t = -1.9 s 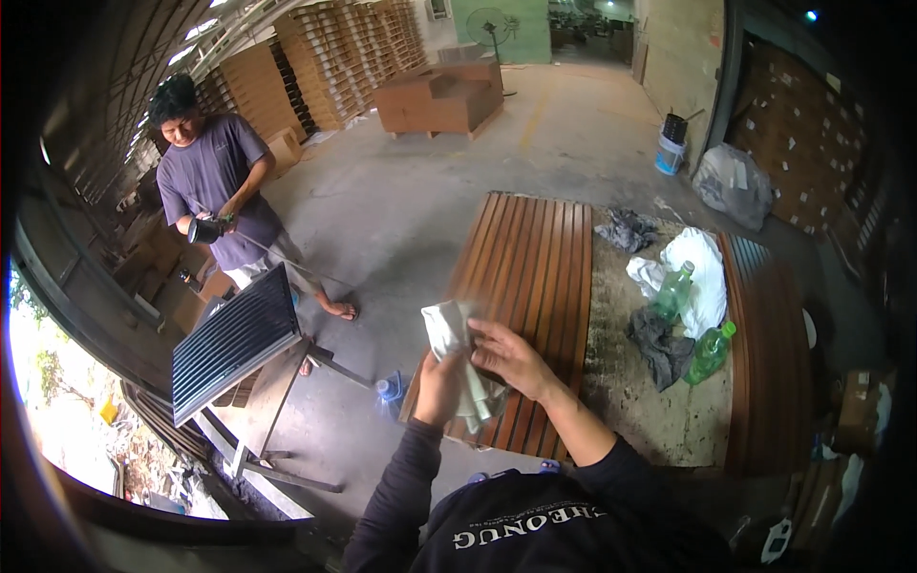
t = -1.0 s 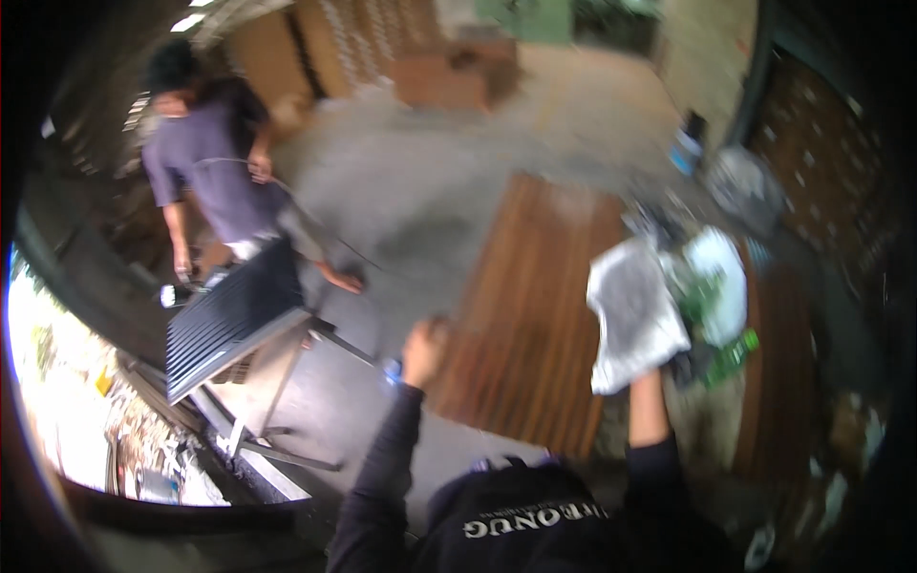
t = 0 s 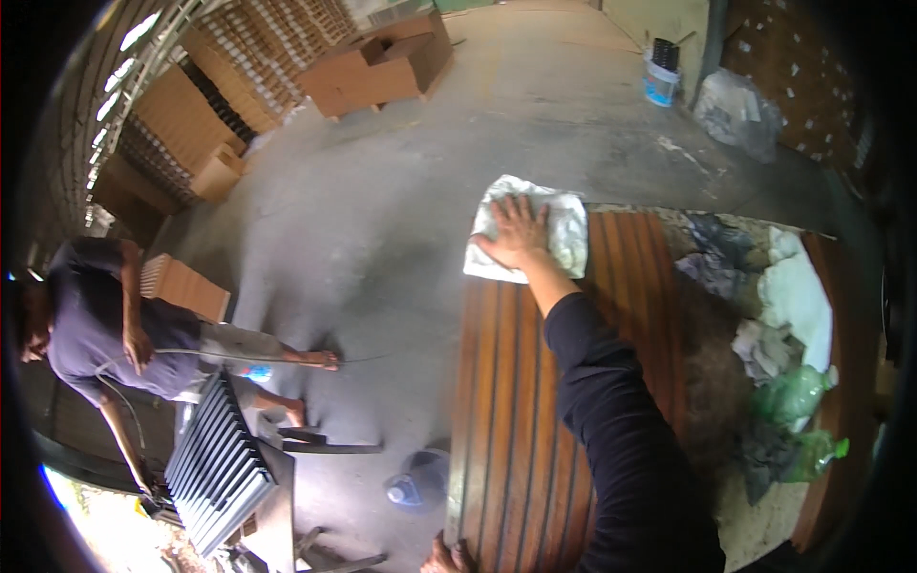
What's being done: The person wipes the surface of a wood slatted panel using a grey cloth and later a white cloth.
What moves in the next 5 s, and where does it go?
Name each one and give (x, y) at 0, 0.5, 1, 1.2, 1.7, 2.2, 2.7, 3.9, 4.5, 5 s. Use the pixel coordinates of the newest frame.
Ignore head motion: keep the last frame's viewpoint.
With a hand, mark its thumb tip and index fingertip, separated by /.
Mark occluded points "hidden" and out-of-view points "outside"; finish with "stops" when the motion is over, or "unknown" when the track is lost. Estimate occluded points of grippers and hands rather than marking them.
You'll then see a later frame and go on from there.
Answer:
white wiping cloth: (530, 229) (504, 414) (636, 448) (612, 389) (603, 241) (654, 283) (666, 346) (562, 332) (567, 226) (536, 284)
brown wood slatted panel: (552, 387) (572, 410) (563, 411) (564, 376) (571, 355) (573, 349) (578, 366) (578, 350) (576, 351) (586, 351)
left hand: (467, 538)/(448, 527) (453, 521)/(439, 514) (457, 413)/(447, 402) (464, 364)/(463, 374) (486, 371)/(467, 387) (483, 382)/(462, 392) (483, 371)/(463, 383) (495, 376)/(475, 392) (495, 375)/(480, 384) (495, 381)/(480, 392)
right hand: (483, 241)/(502, 204) (472, 461)/(462, 422) (583, 482)/(591, 440) (553, 414)/(563, 363) (562, 250)/(568, 215) (614, 307)/(630, 258) (636, 380)/(650, 336) (553, 371)/(545, 319) (523, 224)/(535, 192) (493, 294)/(488, 251)

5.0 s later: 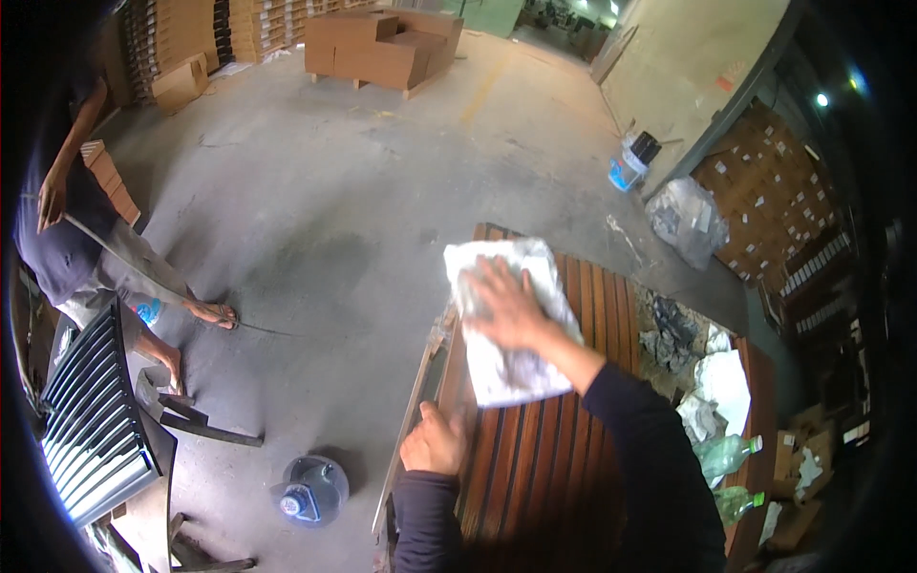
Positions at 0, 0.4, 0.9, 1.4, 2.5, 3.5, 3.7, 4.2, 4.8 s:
white wiping cloth: (512, 318) (517, 293) (531, 519) (502, 525) (505, 459) (591, 510) (516, 543) (586, 515) (597, 544)
brown wood slatted panel: (542, 394) (530, 393) (517, 414) (535, 450) (511, 449) (496, 413) (508, 405) (498, 413) (509, 412)
left hand: (456, 409)/(431, 418) (445, 405)/(423, 407) (411, 465)/(386, 440) outside/(380, 564) (397, 563)/(384, 553) (377, 548)/(359, 536) (377, 544)/(354, 526) (378, 547)/(358, 533) (379, 552)/(364, 543)
right hand: (464, 316)/(468, 270) (469, 281)/(483, 242) (486, 525)/(497, 486) (462, 568)/(464, 526) (452, 473)/(479, 425) (547, 525)/(574, 493) outside/(480, 542) (533, 531)/(565, 499) (546, 559)/(578, 531)

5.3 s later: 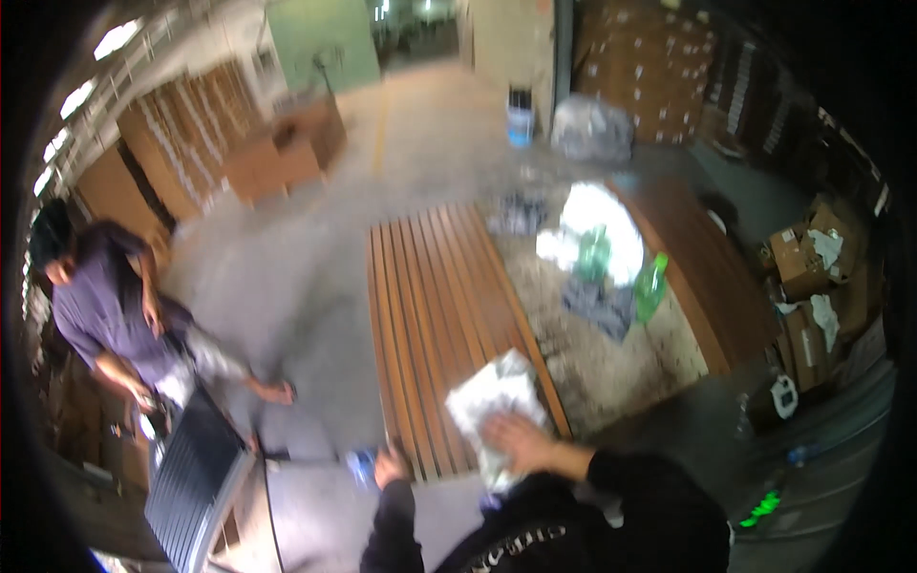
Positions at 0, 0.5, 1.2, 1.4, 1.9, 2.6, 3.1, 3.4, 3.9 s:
white wiping cloth: (500, 413) (428, 428) (525, 336) (502, 429) (522, 337) (526, 426) (536, 391) (568, 404) (547, 409)
brown wood slatted panel: (447, 329) (450, 336) (457, 349) (461, 349) (454, 340) (449, 324) stops
left hand: (393, 440)/(386, 449) (387, 443)/(385, 447) (392, 442)/(390, 452) (396, 446)/(393, 454) (399, 436)/(396, 446) (530, 409)/(516, 386) (584, 403)/(564, 382) (591, 418)/(573, 396) (548, 395)/(545, 373)
right hand: (502, 467)/(482, 433) (424, 487)/(414, 447) (508, 366)/(516, 328) (487, 473)/(474, 438) (505, 357)/(509, 343) (522, 401)/(508, 400) (543, 382)/(528, 387) (551, 398)/(538, 406) (559, 402)/(545, 408)

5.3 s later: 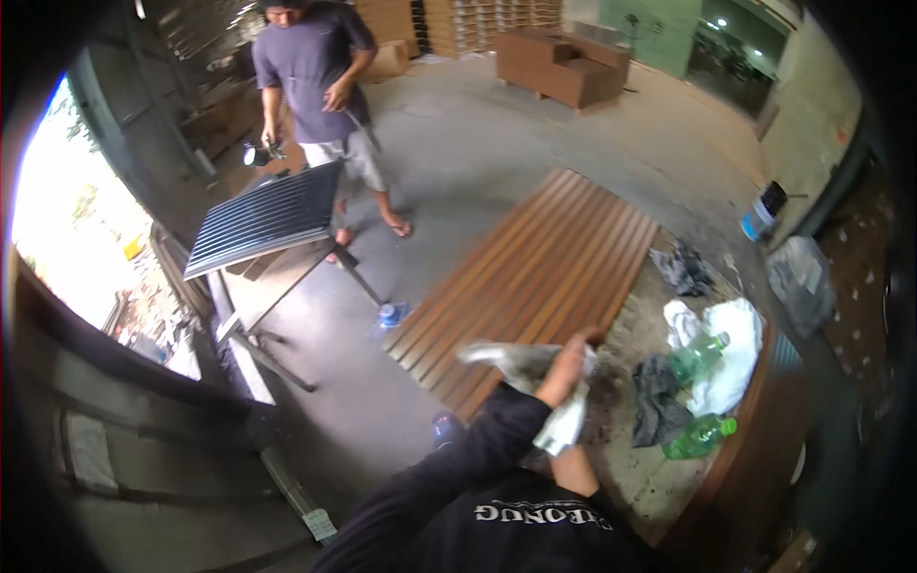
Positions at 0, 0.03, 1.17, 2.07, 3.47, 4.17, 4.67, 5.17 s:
white wiping cloth: (536, 381) (532, 384) (446, 340) (461, 410) (473, 341) (557, 287) (511, 344) (556, 335)
left hand: (554, 350)/(580, 321) (591, 373)/(601, 339) (437, 325)/(452, 323) (457, 401)/(463, 385) (450, 306)/(451, 273) (420, 337)/(407, 327) (427, 331)/(413, 324) (427, 336)/(415, 337)
right hand: (561, 411)/(566, 382) (563, 419)/(568, 390) (448, 340)/(455, 329) (458, 407)/(471, 396) (547, 434)/(561, 420) (520, 277)/(537, 256) (473, 347)/(490, 319) (536, 309)/(562, 285)

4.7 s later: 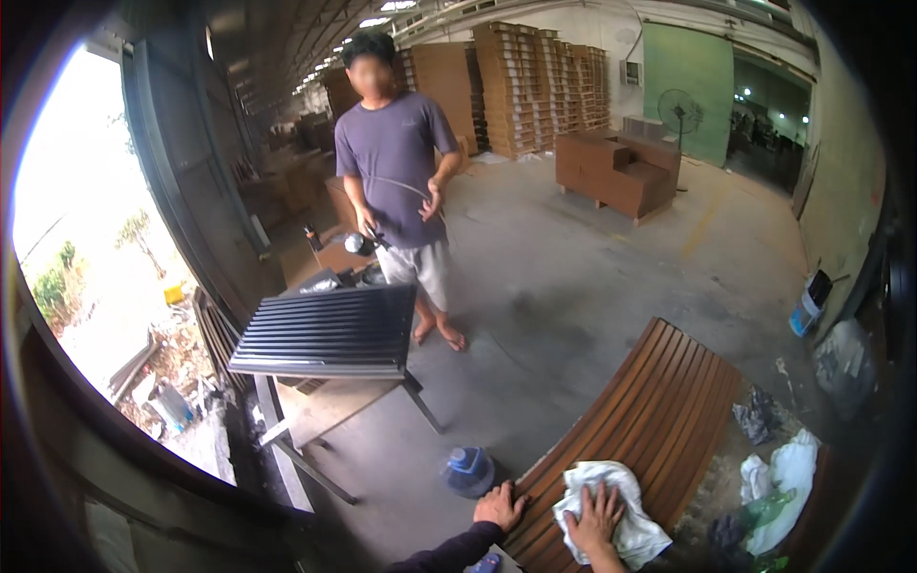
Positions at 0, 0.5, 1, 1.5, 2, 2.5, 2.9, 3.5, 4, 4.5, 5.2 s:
white wiping cloth: (609, 510) (650, 497) (603, 526) (590, 544) (564, 532) (566, 567) (516, 553) (509, 530) (513, 527) (566, 563) (520, 562)
brown wood slatted panel: (638, 437) (629, 464) (631, 454) (630, 460) (629, 462) (604, 469) (606, 472) (607, 468) (621, 474) (608, 466) (602, 477)
left hand: (526, 496)/(509, 484) (525, 500)/(508, 496) (511, 494)/(507, 491) (514, 513)/(508, 489) (489, 548)/(493, 547) (471, 524)/(481, 540) (457, 522)/(475, 530) (433, 541)/(464, 553) (415, 434)/(418, 435) (503, 496)/(500, 496) (501, 499)/(496, 503)
right hand: (570, 512)/(590, 486) (634, 473)/(661, 448) (579, 517)/(598, 489) (567, 534)/(586, 509) (539, 525)/(544, 499) (538, 572)/(541, 547) (486, 560)/(480, 536) (453, 526)/(466, 521) (490, 520)/(493, 493) (546, 562)/(563, 535) (495, 563)/(504, 537)

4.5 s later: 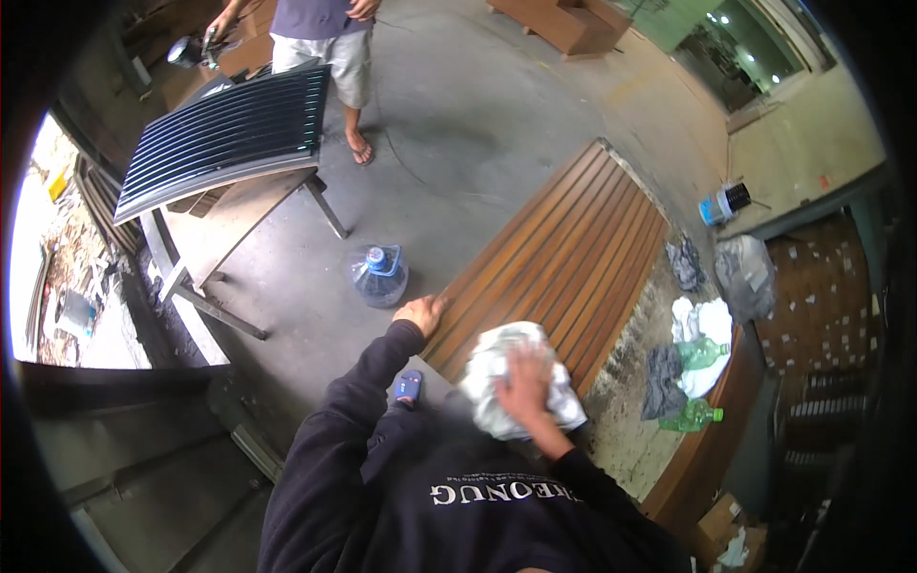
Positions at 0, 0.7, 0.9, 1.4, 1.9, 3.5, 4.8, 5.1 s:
white wiping cloth: (519, 378) (473, 378) (507, 388) (507, 391) (512, 409) (572, 399) (429, 374) (504, 378)
brown wood slatted panel: (559, 269) (554, 280) (550, 276) (555, 280) (537, 279) (494, 254) (482, 265) (482, 265)
left hand: (444, 299)/(436, 301) (443, 303)/(433, 310) (440, 306)/(429, 313) (427, 309)/(420, 311) (415, 299)/(408, 299) (442, 413)/(433, 417) (376, 348)/(379, 334) (518, 382)/(513, 360)
right hand: (496, 378)/(511, 345) (446, 383)/(452, 349) (485, 396)/(494, 364) (483, 393)/(495, 359) (489, 403)/(510, 377) (573, 416)/(587, 386) (585, 380)/(571, 364) (600, 346)/(593, 335)

